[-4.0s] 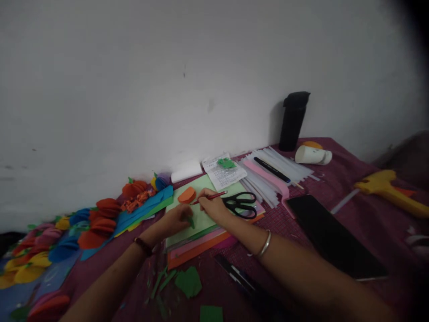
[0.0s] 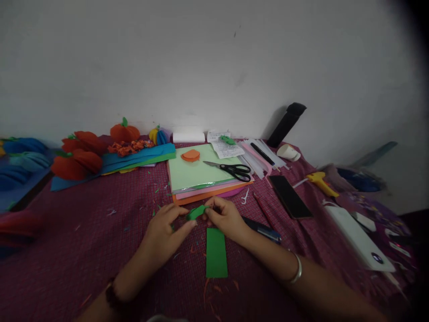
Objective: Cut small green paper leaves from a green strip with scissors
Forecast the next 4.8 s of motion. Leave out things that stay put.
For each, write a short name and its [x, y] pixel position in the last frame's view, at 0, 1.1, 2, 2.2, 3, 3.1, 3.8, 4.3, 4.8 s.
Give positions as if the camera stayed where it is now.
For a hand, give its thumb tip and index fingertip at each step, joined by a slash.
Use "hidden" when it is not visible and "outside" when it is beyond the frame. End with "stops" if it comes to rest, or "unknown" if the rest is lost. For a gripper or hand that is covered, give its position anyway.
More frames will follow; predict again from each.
small green paper piece: [196, 213] [200, 221] [200, 219] [200, 219] [208, 207] [213, 200] [208, 218] [204, 221] [202, 221]
small green paper piece: hidden hidden hidden hidden [190, 212] [187, 208] [203, 221] [201, 223] [198, 222]
left hand: [190, 219]/[190, 217] [198, 232]/[198, 213] [192, 227]/[195, 210] [192, 227]/[195, 210] [183, 212]/[179, 222] [180, 209]/[176, 219] [203, 219]/[200, 229] [198, 216]/[201, 230] [199, 226]/[192, 235]
right hand: [205, 212]/[205, 212] [206, 216]/[210, 220] [204, 220]/[201, 216] [206, 216]/[203, 216] [214, 205]/[214, 207] [218, 200]/[219, 202] [210, 212]/[213, 217] [208, 215]/[209, 220] [204, 221]/[205, 220]

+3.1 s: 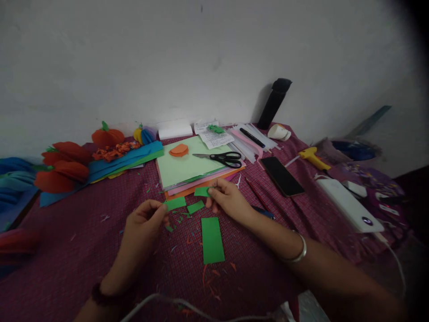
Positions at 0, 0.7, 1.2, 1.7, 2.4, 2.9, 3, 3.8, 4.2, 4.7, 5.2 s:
small green paper piece: [202, 191] [198, 210] [193, 213] [192, 213] [203, 190] [196, 211] [197, 211] [193, 224] [192, 229] stops
small green paper piece: [176, 203] [192, 213] [189, 215] [187, 215] [196, 209] [195, 210] [194, 210] stops
left hand: [170, 206]/[167, 215] [192, 211]/[192, 221] [186, 210]/[191, 222] [190, 219]/[185, 228] [190, 209]/[180, 221] [195, 214]/[190, 214] [194, 215]/[190, 217] [191, 229]/[187, 232] [187, 232]/[185, 234] [180, 212]/[196, 237] [191, 219]/[194, 245]
right hand: [207, 190]/[208, 192] [198, 204]/[203, 208] [196, 206]/[200, 211] [193, 213]/[195, 211] [208, 190]/[209, 191] [199, 213]/[201, 215] [198, 216]/[199, 215] [201, 224]/[199, 222] [199, 228]/[199, 226] [203, 226]/[201, 227] [207, 227]/[201, 231]

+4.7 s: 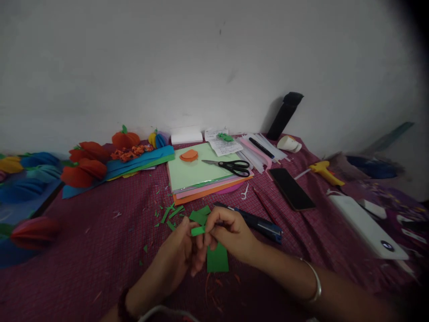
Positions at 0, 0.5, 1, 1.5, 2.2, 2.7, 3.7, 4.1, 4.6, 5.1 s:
small green paper piece: [198, 231] [201, 232] [202, 229] [204, 230] [205, 234] [203, 232] [205, 228] [185, 215] [190, 220] [186, 215]
left hand: [188, 215]/[203, 241] [199, 223]/[199, 250] [197, 222]/[199, 250] [200, 229]/[196, 253] [204, 229]/[205, 251] [203, 234]/[200, 253] [201, 228]/[197, 250] [192, 218]/[192, 234] [199, 222]/[194, 231] [194, 219]/[190, 221]
right hand: [210, 231]/[208, 232] [213, 233]/[208, 236] [211, 229]/[208, 229] [213, 227]/[206, 226] [210, 233]/[206, 229] [205, 234]/[205, 233] [205, 219]/[208, 222] [213, 218]/[211, 219] [207, 228]/[201, 234] [221, 199]/[210, 193]

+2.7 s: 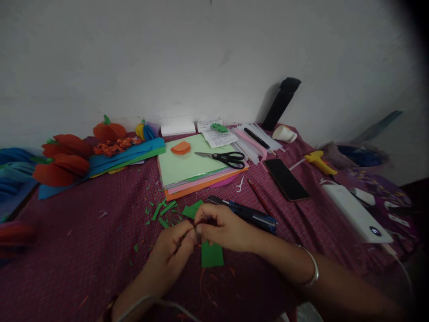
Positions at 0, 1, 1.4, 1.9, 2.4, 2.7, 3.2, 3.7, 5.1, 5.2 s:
black-handled scissors: [223, 157] [223, 157] [223, 157] [223, 157] [223, 157] [218, 157] [223, 160] [180, 215] [178, 220] [178, 220]
small green paper piece: [196, 229] [197, 226] [176, 212] [182, 217] [177, 212] [168, 206] [154, 200] [147, 198] [151, 202] [151, 202]
left hand: [196, 231]/[193, 251] [193, 225]/[189, 248] [184, 215]/[184, 232] [191, 218]/[186, 227] [186, 216]/[182, 218] [172, 206]/[171, 212] [153, 199]/[153, 205] [147, 197]/[148, 203] [152, 200]/[151, 208] [152, 200]/[151, 208]
right hand: [198, 230]/[198, 230] [197, 216]/[201, 218] [206, 213]/[204, 215] [200, 224]/[194, 231] [214, 193]/[203, 188] [237, 159]/[226, 154] [228, 168]/[223, 155] [191, 232]/[179, 218] [184, 232]/[177, 220] [184, 231]/[176, 219]

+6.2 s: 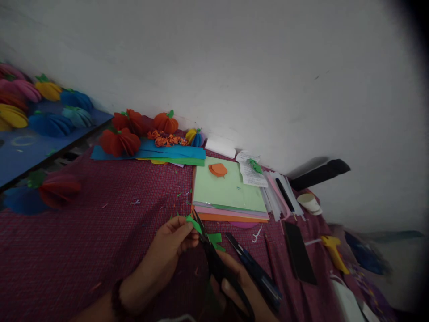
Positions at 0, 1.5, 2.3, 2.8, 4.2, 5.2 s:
black-handled scissors: [215, 261] [213, 266] [213, 265] [214, 265] [235, 254] [267, 246]
small green paper piece: [194, 224] [195, 227] [197, 230] [197, 235] [201, 234] [226, 196]
left hand: [198, 223]/[192, 230] [200, 230]/[194, 240] [202, 236]/[197, 243] [201, 239]/[197, 246] [203, 237]/[198, 246] [213, 220]/[212, 225]
right hand: [224, 283]/[204, 254] [223, 291]/[202, 258] [227, 292]/[208, 261] [227, 291]/[204, 262] [245, 277]/[224, 249] [277, 267]/[250, 241]

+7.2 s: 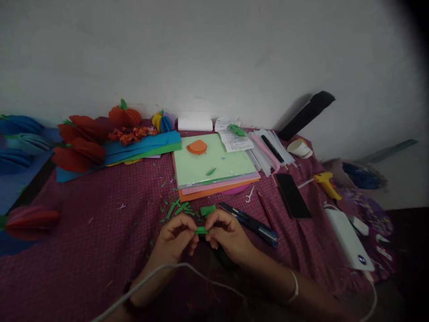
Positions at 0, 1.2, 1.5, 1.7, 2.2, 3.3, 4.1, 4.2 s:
small green paper piece: [201, 231] [202, 234] [202, 234] [201, 235] [200, 240] [206, 231] [201, 226] [201, 220]
left hand: [197, 231]/[194, 233] [197, 231]/[196, 237] [200, 228]/[190, 241] [197, 227]/[183, 233] [202, 233]/[189, 239] [193, 232]/[204, 221] [203, 229]/[199, 236] [197, 223]/[193, 233]
right hand: [209, 232]/[208, 229] [207, 237]/[210, 237] [206, 238]/[209, 239] [208, 235]/[211, 240] [201, 236]/[203, 247] [208, 226]/[209, 239] [203, 232]/[211, 240] [207, 230]/[211, 237]

